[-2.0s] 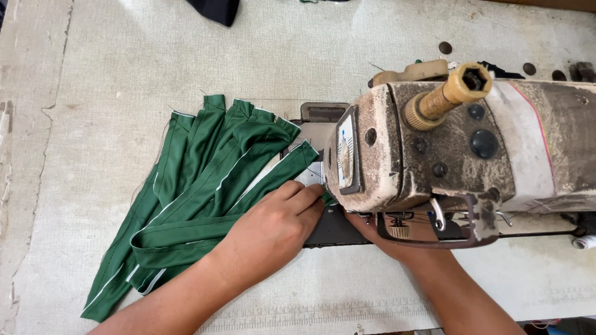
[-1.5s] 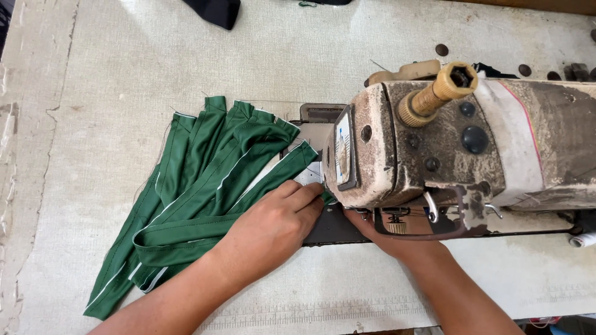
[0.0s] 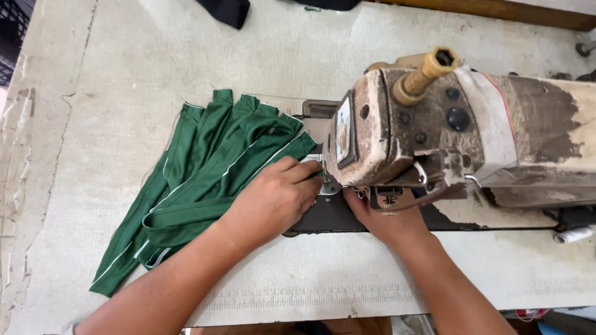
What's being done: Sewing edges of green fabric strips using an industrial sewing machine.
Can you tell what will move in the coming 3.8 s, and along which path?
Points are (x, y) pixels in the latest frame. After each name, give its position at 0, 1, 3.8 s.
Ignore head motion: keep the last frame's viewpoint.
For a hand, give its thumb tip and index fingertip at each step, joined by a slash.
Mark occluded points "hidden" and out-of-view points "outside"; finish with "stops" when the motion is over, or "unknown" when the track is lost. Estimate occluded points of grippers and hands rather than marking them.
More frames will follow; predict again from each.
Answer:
left hand: (318, 189)/(319, 187) (310, 186)/(310, 189) (259, 259)/(289, 217)
right hand: (341, 190)/(349, 180) (540, 240)/(577, 221) unknown

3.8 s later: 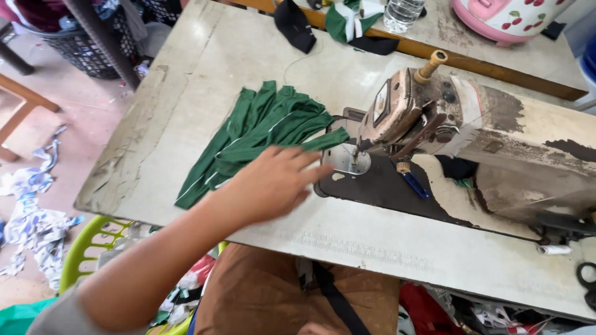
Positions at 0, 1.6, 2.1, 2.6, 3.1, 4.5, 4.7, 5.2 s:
green fabric strip with white piping: hidden outside outside outside (332, 327) outside (324, 324) (329, 260)
left hand: (308, 193)/(333, 170) (128, 320)/(147, 318) (79, 248)/(77, 212) (290, 272)/(286, 225) (333, 303)/(334, 294) (328, 318)/(330, 308) (327, 309)/(332, 297) (274, 291)/(271, 293)

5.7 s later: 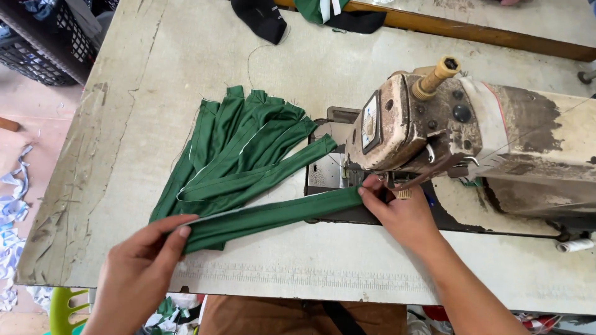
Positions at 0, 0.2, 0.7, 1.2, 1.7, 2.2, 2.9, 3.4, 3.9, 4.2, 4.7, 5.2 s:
green fabric strip with white piping: (270, 215) (266, 208) (277, 205) (239, 213) (241, 210) (239, 215) stops
left hand: (187, 234)/(197, 224) (187, 226)/(191, 215) (224, 217)/(223, 189) (343, 198)/(342, 196) (344, 197)/(342, 196) (343, 195)/(344, 187) (341, 193)/(344, 187) (340, 192)/(343, 185) (339, 192)/(342, 185) (339, 193)/(343, 186) (339, 192)/(343, 186) (336, 189)/(340, 186)
right hand: (364, 192)/(364, 189) (361, 186)/(358, 185) (365, 184)/(375, 175) (361, 200)/(357, 191) (359, 199)/(357, 194) (365, 194)/(364, 187) (361, 187)/(361, 176) (366, 205)/(362, 179) (363, 197)/(370, 179) (359, 199)/(369, 182) (367, 204)/(371, 189) (370, 202)/(367, 187)

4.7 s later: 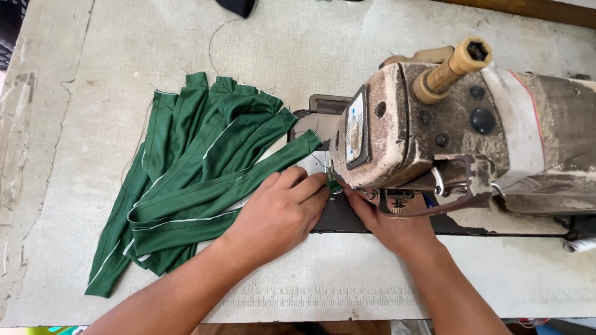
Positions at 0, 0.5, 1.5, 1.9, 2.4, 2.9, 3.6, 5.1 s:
left hand: (323, 199)/(327, 190) (319, 196)/(324, 191) (318, 197)/(324, 194) (318, 197)/(323, 194) (319, 193)/(325, 187) (318, 188)/(324, 184) (315, 186)/(320, 185) (318, 186)/(324, 173)
right hand: (357, 206)/(362, 187) (360, 205)/(357, 186) (347, 195)/(344, 183) (349, 194)/(351, 189) (350, 192)/(355, 190) (468, 221)/(469, 208) (547, 247)/(592, 230) unknown

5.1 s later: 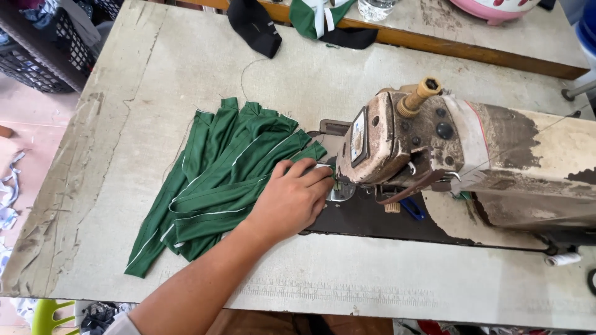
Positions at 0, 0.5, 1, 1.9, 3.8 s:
green fabric strip with white piping: (237, 190) (213, 190) hidden hidden hidden
green fabric strip with white piping: (222, 221) (199, 220) (102, 274) (99, 310) (121, 317)
pile of green fabric strips: (222, 158) (203, 157) (100, 195) (114, 204) (114, 204)
blue thread snips: (412, 207) (412, 207) (412, 207) (250, 267) (417, 248)
left hand: (326, 192)/(331, 182) (297, 169)/(302, 163) (205, 206)/(207, 186) (210, 286)/(207, 260) (229, 286)/(240, 259)

